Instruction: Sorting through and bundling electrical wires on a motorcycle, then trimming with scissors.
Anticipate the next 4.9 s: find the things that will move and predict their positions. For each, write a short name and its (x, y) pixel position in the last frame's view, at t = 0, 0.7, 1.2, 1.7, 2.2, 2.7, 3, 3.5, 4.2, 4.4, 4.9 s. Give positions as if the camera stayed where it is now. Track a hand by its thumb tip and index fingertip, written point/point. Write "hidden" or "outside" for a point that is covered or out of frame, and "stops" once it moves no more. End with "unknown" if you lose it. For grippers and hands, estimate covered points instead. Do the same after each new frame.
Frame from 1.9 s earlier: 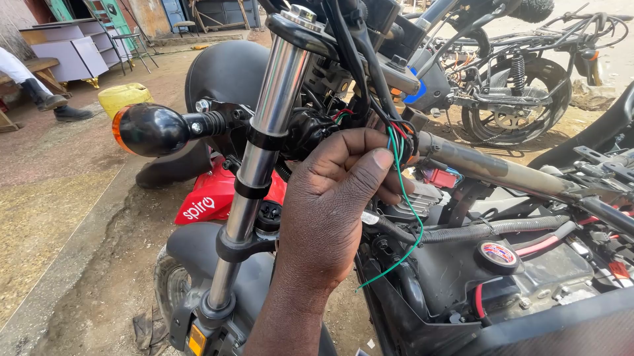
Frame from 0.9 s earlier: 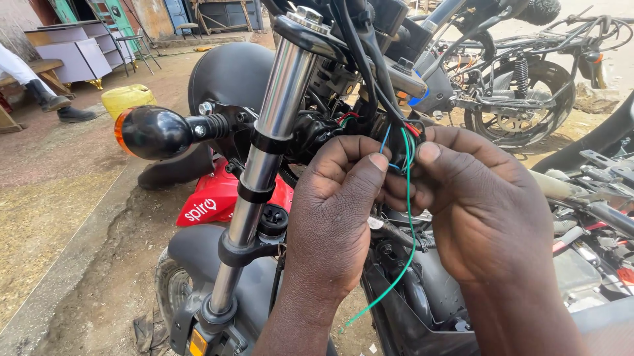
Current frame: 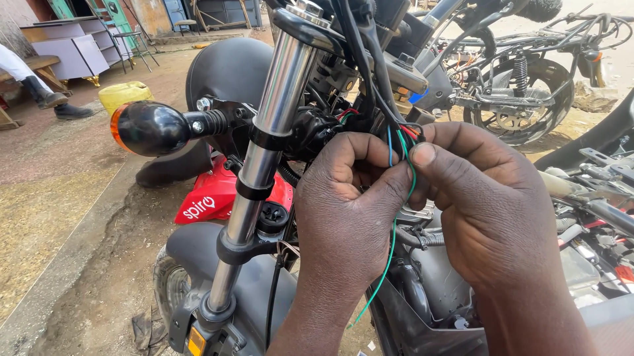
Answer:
left hand: (407, 166)/(392, 167) (393, 159)/(399, 147) (396, 154)/(403, 151) (382, 157)/(397, 149) (412, 157)/(399, 155) (393, 152)/(389, 154) (404, 159)/(394, 154) (398, 157)/(390, 151) (404, 149)/(394, 153) stops
right hand: (424, 152)/(415, 146) (420, 162)/(423, 150) (429, 143)/(422, 143) (431, 150)/(426, 142) (424, 149)/(419, 142) (425, 155)/(419, 149) (426, 151)/(428, 140) (424, 173)/(422, 156) (433, 160)/(426, 155) (425, 172)/(422, 157) (428, 166)/(427, 160)

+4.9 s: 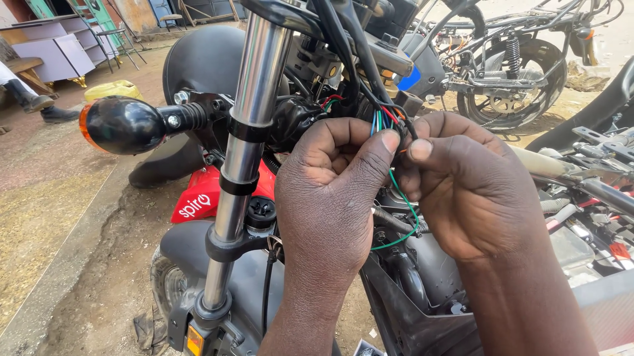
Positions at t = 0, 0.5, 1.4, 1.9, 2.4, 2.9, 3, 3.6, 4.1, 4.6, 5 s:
left hand: (387, 134)/(379, 139) (385, 144)/(379, 140) (381, 139)/(368, 140) (393, 141)/(376, 140) (381, 145)/(368, 139) (377, 144)/(374, 134) (379, 145)/(376, 135) (394, 139)/(379, 144) (385, 133)/(387, 131) (380, 143)/(382, 129) (376, 163)/(401, 133)
right hand: (417, 150)/(416, 144) (413, 152)/(414, 145) (502, 133)/(463, 108) (433, 136)/(435, 120) (409, 122)/(417, 121) (412, 130)/(406, 119) (402, 130)/(406, 119) (401, 142)/(412, 136) (440, 156)/(406, 134) (425, 134)/(415, 130) (418, 133)/(444, 127)

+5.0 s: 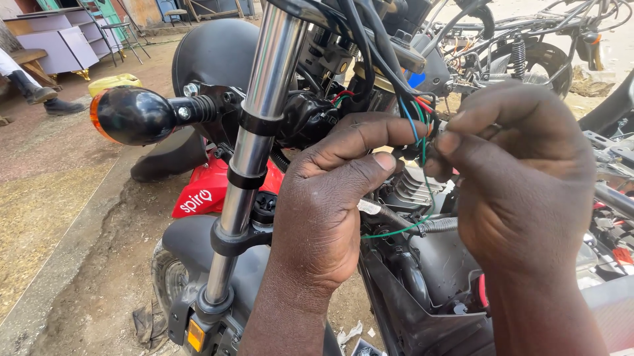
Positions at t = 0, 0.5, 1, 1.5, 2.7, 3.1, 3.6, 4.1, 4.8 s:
bundle of multicolored wires: (418, 117) (416, 108) (415, 115) (408, 122) (410, 120) (411, 120) (409, 121) (407, 121) (401, 122)
left hand: (391, 163)/(416, 133) (389, 162)/(409, 130) (396, 162)/(415, 141) (404, 146)/(401, 141) (399, 143)/(401, 127) (405, 143)/(407, 127) (396, 134)/(403, 130) (391, 136)/(401, 129) (388, 135)/(400, 129)
right hand: (434, 134)/(460, 127) (419, 123)/(422, 118) (431, 137)/(428, 131) (621, 131)/(610, 118) (427, 150)/(442, 128) (419, 141)/(431, 134) (425, 134)/(428, 131) (415, 128)/(433, 127) (412, 131)/(417, 132)

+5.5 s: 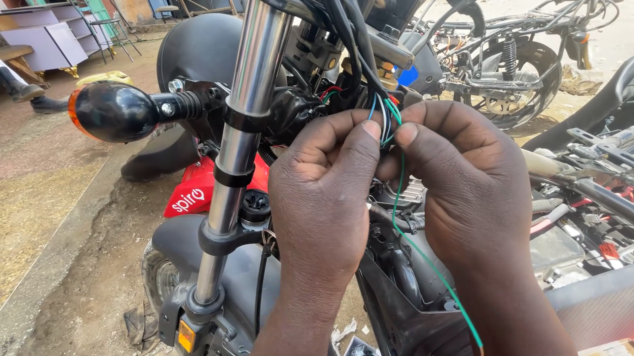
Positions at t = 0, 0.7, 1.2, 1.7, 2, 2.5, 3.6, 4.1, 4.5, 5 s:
bundle of multicolored wires: (385, 118) (383, 113) (380, 106) (379, 108) (385, 115) (384, 113) (385, 109) (395, 114) stops
left hand: (371, 126)/(383, 123) (372, 130)/(382, 117) (377, 123)/(380, 119) (368, 124)/(379, 116) (367, 125)/(379, 116) (371, 125)/(383, 113) (375, 128)/(384, 116) (377, 129)/(388, 120) (380, 131)/(372, 123) (383, 135)/(373, 140)
right hand: (402, 129)/(397, 130) (404, 122)/(412, 116) (403, 129)/(395, 119) (395, 131)/(395, 112) (410, 127)/(411, 113) (404, 122)/(401, 116) (391, 131)/(399, 124) (414, 136)/(417, 135) (404, 134)/(412, 132) (402, 129)/(411, 127)

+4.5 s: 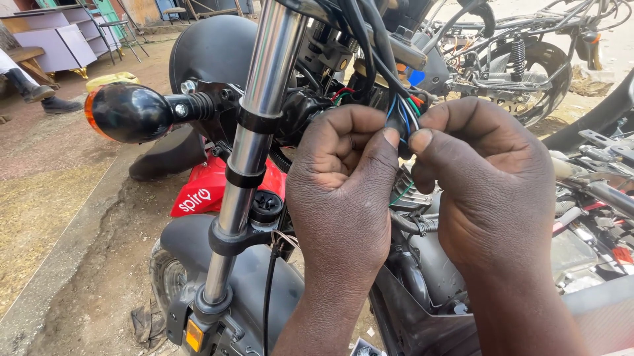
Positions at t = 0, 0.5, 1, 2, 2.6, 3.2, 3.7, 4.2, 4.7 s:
left hand: (390, 132)/(382, 123) (394, 135)/(384, 140) (394, 137)/(402, 124) (385, 139)/(397, 128) (394, 133)/(396, 138) (391, 134)/(390, 136) (380, 134)/(391, 126) (381, 142)/(398, 127) (383, 142)/(397, 123)

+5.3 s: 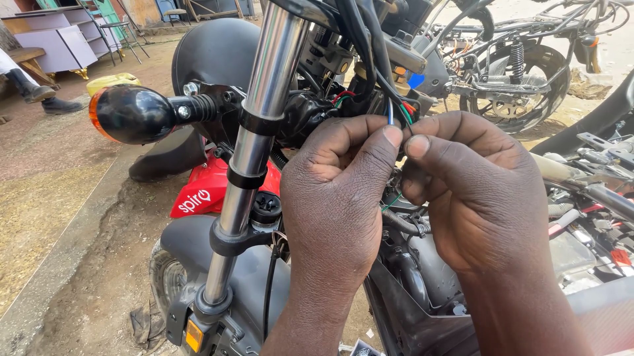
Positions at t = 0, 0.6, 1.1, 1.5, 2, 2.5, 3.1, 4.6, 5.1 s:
bundle of multicolored wires: (398, 114) (401, 116) (409, 115) (410, 120) (407, 118) (405, 119) (407, 121) (408, 120) (402, 120)
left hand: (390, 132)/(393, 130) (393, 136)/(400, 129) (399, 145)/(412, 125) (374, 151)/(397, 120) (373, 148)/(373, 117) (396, 140)/(382, 118) (382, 141)/(376, 130) (388, 141)/(395, 123) (383, 139)/(390, 122)
right hand: (414, 144)/(416, 140) (418, 129)/(421, 132) (419, 140)/(419, 135) (425, 138)/(429, 135) (427, 140)/(428, 133) (417, 137)/(416, 132) (431, 134)/(426, 130) (434, 139)/(413, 132) (437, 144)/(411, 129)

